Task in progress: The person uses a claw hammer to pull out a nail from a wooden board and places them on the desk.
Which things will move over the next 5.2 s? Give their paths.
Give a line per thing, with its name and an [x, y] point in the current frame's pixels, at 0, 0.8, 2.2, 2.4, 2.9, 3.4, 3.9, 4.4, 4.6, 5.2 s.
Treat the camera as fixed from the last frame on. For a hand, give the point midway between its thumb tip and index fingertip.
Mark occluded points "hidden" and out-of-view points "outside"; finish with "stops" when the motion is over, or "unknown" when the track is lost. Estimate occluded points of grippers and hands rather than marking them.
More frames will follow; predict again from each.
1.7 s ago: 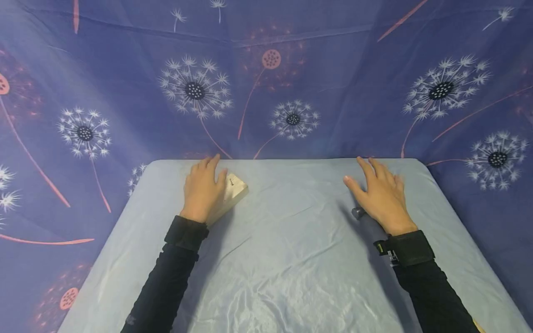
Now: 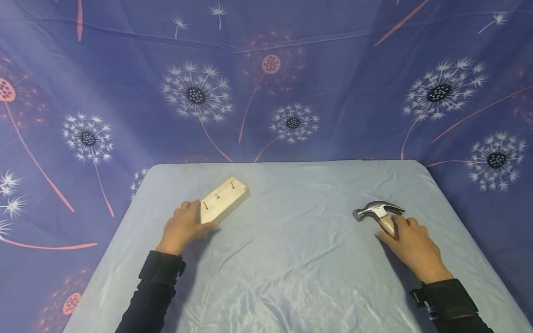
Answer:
claw hammer with wooden handle: [390, 228] [390, 227] [380, 223] [378, 223] [372, 222] [366, 218] [359, 217] [357, 217] [356, 218] [351, 224]
small wooden board: [220, 201] [220, 201] [248, 199] [255, 200] [272, 203] [291, 208] [298, 209] [299, 213] [297, 214] [299, 217]
small metal nail: [232, 185] [232, 185] [261, 181] [268, 181] [285, 185] [304, 191] [312, 191] hidden hidden hidden
small metal nail: [218, 196] [218, 196] [247, 192] [254, 192] [271, 196] [290, 200] [298, 202] [301, 204] hidden hidden
small metal nail: [206, 205] [206, 205] [236, 201] [243, 202] [260, 205] [279, 209] [287, 211] [290, 213] stops
left hand: [208, 216] [207, 219] [234, 213] [242, 214] [260, 218] [279, 222] [289, 226] [293, 228] [292, 224] [288, 203]
right hand: [391, 226] [396, 232] [379, 220] [376, 219] [367, 214] [356, 210] [347, 207] [343, 208] [341, 210] [332, 216]

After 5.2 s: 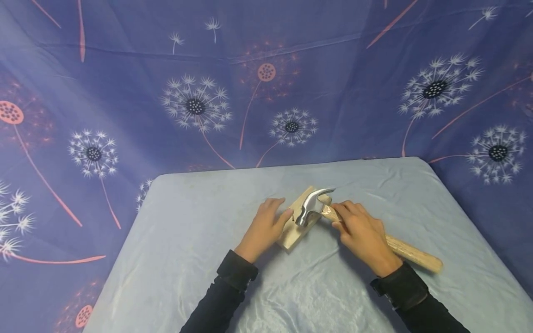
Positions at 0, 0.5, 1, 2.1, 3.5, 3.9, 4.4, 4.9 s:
claw hammer with wooden handle: [354, 225] [347, 228] [342, 228] [326, 213] [325, 189] [330, 187] [335, 191] [343, 188]
left hand: [290, 206] [293, 202] [298, 207] [285, 201] [270, 195] [274, 199] [279, 204] [286, 206]
right hand: [335, 217] [322, 220] [316, 222] [325, 220] [355, 189] [355, 189] [349, 187] [350, 182]

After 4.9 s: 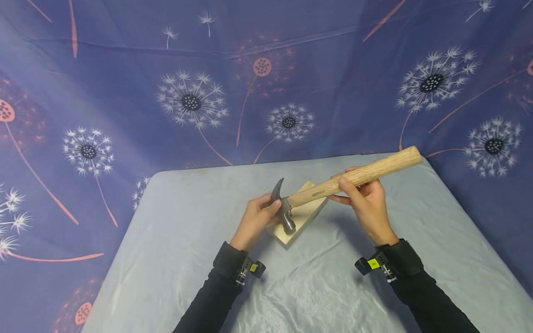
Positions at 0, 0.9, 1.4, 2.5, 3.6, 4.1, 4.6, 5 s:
claw hammer with wooden handle: [340, 183] [360, 180] [373, 179] [336, 168] [318, 160] [317, 155] [328, 156] [332, 158]
left hand: [283, 202] [280, 198] [289, 226] stops
right hand: [347, 178] [365, 175] [374, 177] [333, 157] [310, 143] [312, 141] [326, 145] [330, 147]

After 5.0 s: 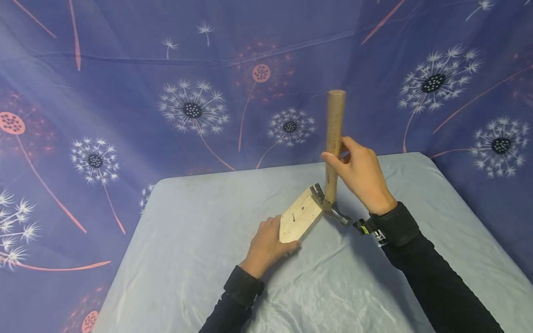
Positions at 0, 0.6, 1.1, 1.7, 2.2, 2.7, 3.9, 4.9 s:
claw hammer with wooden handle: [333, 161] [346, 161] [356, 161] [355, 161] [360, 161] [359, 166] [359, 179] [351, 182]
small metal nail: [318, 193] [320, 194] [321, 191] [314, 193] [310, 198] [300, 206] [253, 214] [252, 222]
left hand: [294, 232] [294, 232] [294, 233] [294, 237] [293, 207] [303, 210] [253, 217] [272, 222]
right hand: [331, 150] [345, 158] [353, 157] [352, 159] [355, 162] [354, 166] [356, 179] [348, 182]

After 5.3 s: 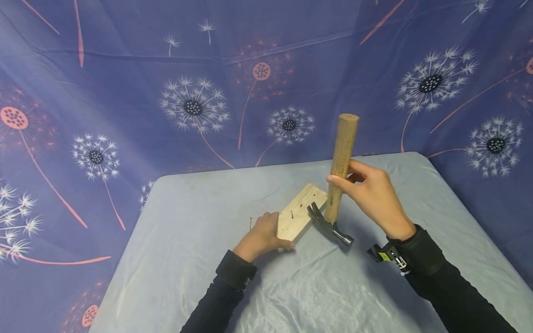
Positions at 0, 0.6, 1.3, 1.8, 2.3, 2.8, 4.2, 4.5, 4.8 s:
claw hammer with wooden handle: [339, 176] [307, 172] [294, 171] [293, 166] [300, 164] [314, 165] [327, 169] stops
small metal nail: [301, 204] [301, 204] [301, 204] [299, 201] [301, 201] [302, 198] [298, 205] [295, 209] [286, 210]
left hand: [291, 236] [290, 234] [289, 233] [289, 233] [289, 237] [290, 238] [285, 217] [292, 212] [293, 214]
right hand: [336, 174] [298, 167] [281, 162] [282, 159] [293, 158] [310, 161] [322, 170] [322, 173] [323, 175]

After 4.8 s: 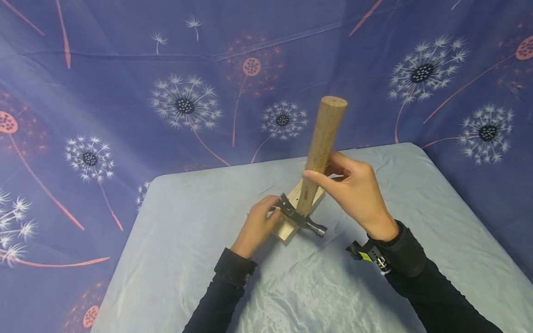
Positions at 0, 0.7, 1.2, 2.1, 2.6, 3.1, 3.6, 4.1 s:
claw hammer with wooden handle: [317, 165] [317, 170] [320, 168] [316, 175] [301, 176] [285, 177] [276, 175] [273, 174]
small metal nail: [280, 205] [276, 200] [243, 202] [239, 217] stops
left hand: [287, 209] [277, 202] [245, 205] [241, 221] [275, 218] [286, 228] stops
right hand: [313, 168] [313, 174] [316, 173] [312, 174] [296, 178] [277, 172] [267, 170] [263, 167]

